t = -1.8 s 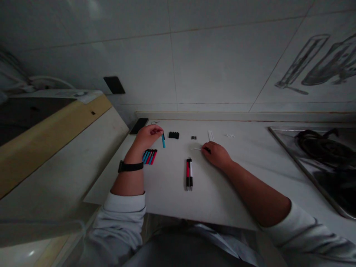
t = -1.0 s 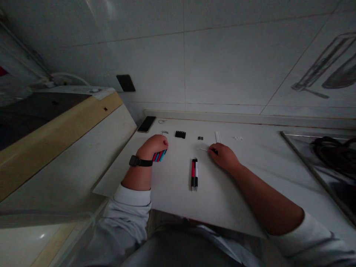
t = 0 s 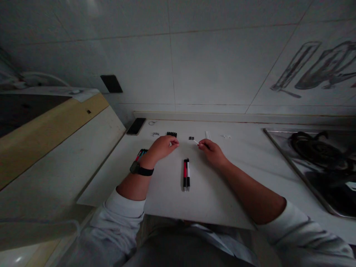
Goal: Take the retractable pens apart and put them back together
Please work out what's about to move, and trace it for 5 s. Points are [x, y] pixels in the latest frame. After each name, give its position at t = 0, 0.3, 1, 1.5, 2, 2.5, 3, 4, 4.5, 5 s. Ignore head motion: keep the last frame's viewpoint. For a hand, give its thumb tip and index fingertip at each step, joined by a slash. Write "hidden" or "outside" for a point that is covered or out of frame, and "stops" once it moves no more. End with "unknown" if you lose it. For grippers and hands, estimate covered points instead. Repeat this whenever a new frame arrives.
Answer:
black pen grip section: [204, 146] [197, 150] [192, 150] [188, 151] [187, 152] [187, 152] [187, 153] [188, 152] [181, 145] [179, 143]
white ink refill: [196, 142] [202, 141] [204, 141] [207, 139] [219, 136] [211, 139] stops
small pen spring: hidden hidden [198, 146] [193, 149] [192, 149] [192, 150] [192, 151] [194, 149] [198, 138] [195, 139]
left hand: [177, 145]/[177, 145] [198, 156]/[196, 150] [194, 152]/[197, 147] [190, 152]/[193, 150] [190, 152]/[192, 152] [190, 153]/[192, 152] [191, 154]/[192, 153] [191, 153]/[193, 151] [184, 145]/[185, 144] [182, 143]/[182, 142]
right hand: [200, 145]/[199, 147] [200, 142]/[202, 145] [204, 140]/[206, 143] [207, 138]/[208, 140] [218, 137]/[218, 132] [215, 147]/[213, 141] [214, 144]/[212, 142] [195, 150]/[195, 151] [200, 136]/[199, 137] [198, 138]/[198, 139]

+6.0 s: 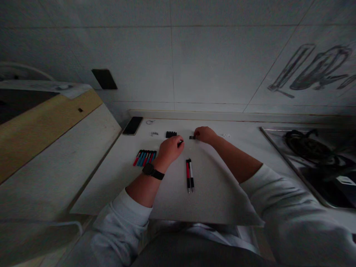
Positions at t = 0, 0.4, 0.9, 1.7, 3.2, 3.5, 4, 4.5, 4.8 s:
black pen grip section: [180, 143] [180, 144] [180, 144] [181, 145] [182, 146] [182, 146] [189, 148] [193, 145] [194, 144]
small white plastic pen part: [190, 149] [190, 149] [189, 149] [238, 134] [230, 133] hidden hidden hidden hidden
left hand: [183, 143]/[183, 142] [182, 143]/[183, 142] [183, 144]/[183, 143] [184, 146]/[184, 145] [185, 147]/[185, 146] [184, 147]/[185, 146] [190, 151]/[191, 145] [191, 147]/[189, 145] [189, 144]/[188, 148]
right hand: [197, 137]/[195, 136] [193, 144]/[191, 144] [192, 150]/[190, 149] [239, 132]/[236, 130] [233, 135]/[229, 131] [235, 136]/[230, 130] [196, 148]/[196, 151] [197, 143]/[198, 151] [198, 142]/[199, 151]

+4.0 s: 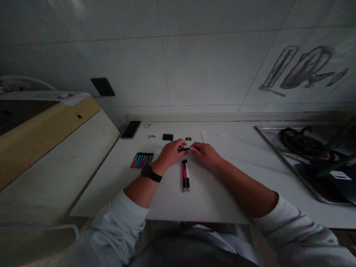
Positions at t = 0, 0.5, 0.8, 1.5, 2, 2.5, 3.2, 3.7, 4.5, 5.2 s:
black pen grip section: [185, 149] [188, 146] [189, 145] [187, 146] [188, 147] [189, 147] [187, 149] [187, 149] [182, 142] [172, 137]
silver pen tip: hidden [184, 145] [184, 145] [183, 145] [182, 145] [174, 137] [154, 137] [151, 137] hidden hidden
left hand: [186, 152]/[186, 147] [187, 148]/[185, 146] [184, 145]/[184, 150] [183, 143]/[181, 150] [183, 144]/[181, 149] [174, 138]/[174, 143] [150, 137]/[153, 138] [148, 136]/[151, 137] [182, 147]/[185, 139] [174, 141]/[175, 135]
right hand: [191, 148]/[192, 152] [192, 144]/[194, 151] [193, 143]/[194, 152] [191, 146]/[191, 147] [189, 149]/[190, 148] [191, 149]/[192, 148] [190, 151]/[190, 149] [190, 151]/[189, 149] [190, 146]/[189, 141] [189, 148]/[188, 144]

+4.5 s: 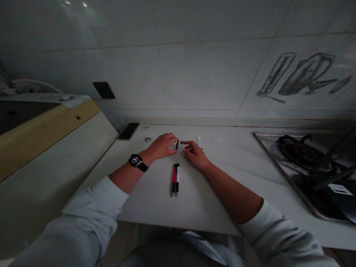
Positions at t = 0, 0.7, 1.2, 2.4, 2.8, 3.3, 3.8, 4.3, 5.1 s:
black pen grip section: [177, 145] [168, 140] hidden [169, 141] stops
white pen barrel: [178, 174] [178, 174] [178, 173] [188, 156] [182, 153] [179, 145] stops
black pen grip section: [177, 188] [177, 188] [177, 187] hidden hidden [189, 147] [191, 147] [191, 149] [191, 150]
left hand: [176, 150]/[179, 143] [170, 144]/[171, 138] [175, 139]/[177, 134] [182, 158]/[185, 152] [179, 152]/[180, 153] [173, 146]/[175, 145] stops
right hand: [184, 150]/[184, 145] [184, 152]/[183, 148] [181, 163]/[178, 163] [191, 160]/[188, 154] [188, 156]/[185, 151] [191, 148]/[189, 150] [191, 149]/[189, 147] [189, 151]/[189, 150] [189, 152]/[190, 149]

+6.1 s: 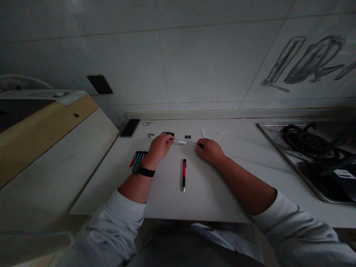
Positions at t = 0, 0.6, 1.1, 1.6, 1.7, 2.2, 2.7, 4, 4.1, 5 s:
white pen barrel: [179, 141] [177, 143] [157, 149] [157, 159] [154, 160] [152, 160] [152, 163] hidden hidden hidden
black pen grip section: [201, 145] [201, 146] [202, 145] [202, 145] [201, 145] [201, 145] [199, 145] [179, 145] stops
white ink refill: [191, 143] [192, 143] [193, 143] [193, 143] [193, 143] [193, 143] [190, 141] [200, 140] [200, 140] [211, 133]
left hand: [173, 141]/[175, 140] [173, 140]/[176, 140] [157, 140]/[158, 140] [157, 150]/[157, 151] [157, 151]/[156, 152] [156, 152]/[156, 151] [170, 142]/[170, 143] [180, 146]/[183, 144] stops
right hand: [199, 147]/[198, 148] [198, 147]/[198, 148] [199, 147]/[198, 148] [199, 147]/[198, 147] [199, 147]/[198, 147] [199, 147]/[198, 147] [193, 145]/[193, 146] [196, 141]/[197, 142] [196, 143]/[196, 143] [211, 133]/[211, 130]

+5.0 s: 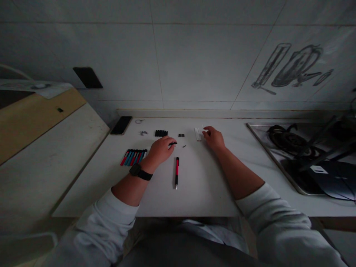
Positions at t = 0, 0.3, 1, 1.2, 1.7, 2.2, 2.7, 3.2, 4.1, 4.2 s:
small pen spring: [184, 146] [184, 146] [184, 146] [184, 146] [184, 146] [186, 138] [185, 135] [185, 135] hidden hidden
right hand: [204, 132]/[204, 129] [204, 134]/[202, 132] [203, 136]/[201, 134] [202, 136]/[200, 134] [186, 146]/[184, 145] [189, 138]/[188, 139] [188, 136]/[185, 135] [188, 137]/[184, 134] [179, 145]/[178, 146] [179, 145]/[178, 146]

